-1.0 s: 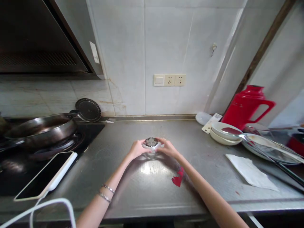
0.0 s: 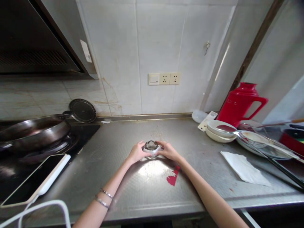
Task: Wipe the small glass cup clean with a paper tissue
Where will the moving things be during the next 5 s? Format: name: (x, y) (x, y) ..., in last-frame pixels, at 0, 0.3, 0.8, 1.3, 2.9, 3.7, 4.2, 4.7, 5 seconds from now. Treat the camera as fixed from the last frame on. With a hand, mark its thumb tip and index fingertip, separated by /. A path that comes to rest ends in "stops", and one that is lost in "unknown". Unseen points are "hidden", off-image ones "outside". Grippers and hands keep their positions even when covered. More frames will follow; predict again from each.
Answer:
small folded white tissue: (152, 153) (152, 153) (152, 154) (154, 155) (153, 145) (156, 152) (153, 149) stops
left hand: (152, 156)/(149, 144) (152, 156)/(149, 144) (152, 157)/(149, 145) (153, 159)/(147, 144) (151, 146)/(152, 146) (153, 157)/(149, 143) stops
right hand: (156, 154)/(154, 142) (155, 155)/(154, 142) (155, 155)/(154, 142) (159, 153)/(160, 152) (154, 146)/(153, 145) (160, 155)/(155, 154) (157, 154)/(149, 151) (156, 154)/(148, 154) (157, 154)/(152, 154)

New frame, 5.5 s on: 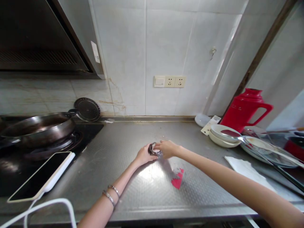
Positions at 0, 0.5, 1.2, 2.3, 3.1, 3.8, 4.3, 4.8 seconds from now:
small glass cup: (153, 149) (153, 149) (154, 150) (156, 143) (155, 145) (155, 147) (154, 142) (155, 141)
small folded white tissue: (157, 151) (157, 149) (158, 150) (157, 143) (154, 141) (158, 149) (156, 144) (154, 147)
left hand: (157, 159)/(154, 145) (157, 159)/(154, 144) (157, 159)/(155, 145) (155, 133)/(161, 137) unknown
right hand: (163, 156)/(155, 152) (165, 158)/(154, 154) (163, 157)/(160, 155) (164, 145)/(163, 145) (157, 155)/(151, 151) (163, 150)/(164, 152) (166, 145)/(158, 144) (158, 156)/(152, 149)

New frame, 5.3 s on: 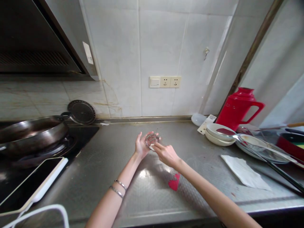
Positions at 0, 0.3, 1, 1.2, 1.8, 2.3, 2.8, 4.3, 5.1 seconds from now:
small glass cup: (152, 141) (150, 148) (150, 143) (150, 141) (149, 147) (150, 142) (149, 141) (149, 139) (149, 145)
small folded white tissue: (152, 147) (153, 150) (148, 148) (149, 147) (153, 147) (149, 147) (149, 145) (146, 139) (152, 148)
left hand: (144, 132)/(153, 134) (150, 136)/(157, 140) (145, 135)/(149, 136) (145, 135)/(149, 135) (148, 134)/(157, 140) (146, 134)/(152, 135) (143, 134)/(150, 133) (142, 133)/(149, 136) (146, 135)/(154, 139)
right hand: (157, 151)/(153, 149) (159, 152)/(158, 153) (151, 157)/(145, 150) (152, 152)/(147, 150) (157, 149)/(157, 152) (152, 149)/(151, 153) (151, 150)/(147, 150) (146, 147)/(143, 145) (157, 147)/(156, 150)

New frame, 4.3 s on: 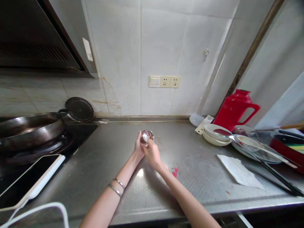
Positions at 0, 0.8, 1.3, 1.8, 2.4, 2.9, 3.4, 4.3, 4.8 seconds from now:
small glass cup: (147, 137) (147, 144) (147, 139) (147, 137) (145, 143) (144, 140) (143, 142) (146, 150) (146, 151)
small folded white tissue: (145, 137) (150, 146) (145, 142) (146, 139) (148, 145) (149, 140) (149, 135) (145, 142) (149, 143)
left hand: (141, 132)/(148, 134) (145, 133)/(153, 137) (142, 133)/(146, 133) (141, 132)/(148, 133) (143, 133)/(151, 136) (139, 134)/(142, 133) (139, 135)/(143, 137) (144, 139)/(152, 148) (143, 139)/(153, 149)
right hand: (144, 145)/(142, 143) (156, 146)/(155, 148) (150, 151)/(145, 149) (144, 143)/(144, 146) (154, 146)/(150, 148) unknown

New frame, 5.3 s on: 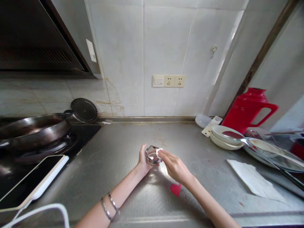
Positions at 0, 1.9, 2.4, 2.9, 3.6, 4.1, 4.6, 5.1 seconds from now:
small glass cup: (152, 155) (149, 156) (150, 154) (150, 152) (146, 150) (146, 148) (146, 147) (150, 152)
small folded white tissue: (159, 153) (144, 150) (147, 145) (152, 144) (154, 149) (146, 155) (142, 150) (148, 143)
left hand: (147, 145)/(157, 150) (147, 147)/(150, 150) unknown
right hand: (166, 160)/(156, 154) (149, 156)/(141, 153) (154, 147)/(145, 146) (157, 147)/(149, 146) (158, 154)/(152, 150) (155, 164)/(143, 159) (149, 155)/(139, 151) (159, 147)/(148, 144)

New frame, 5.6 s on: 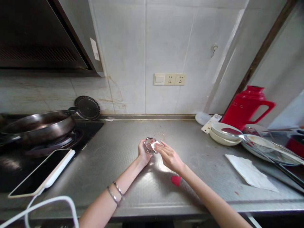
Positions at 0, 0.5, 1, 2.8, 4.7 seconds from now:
small folded white tissue: (155, 146) (147, 148) (149, 139) (145, 139) (144, 144)
right hand: (163, 153)/(152, 149) (157, 154)/(146, 150) (152, 147)/(146, 144) (153, 144)/(144, 142) (153, 149)/(142, 147)

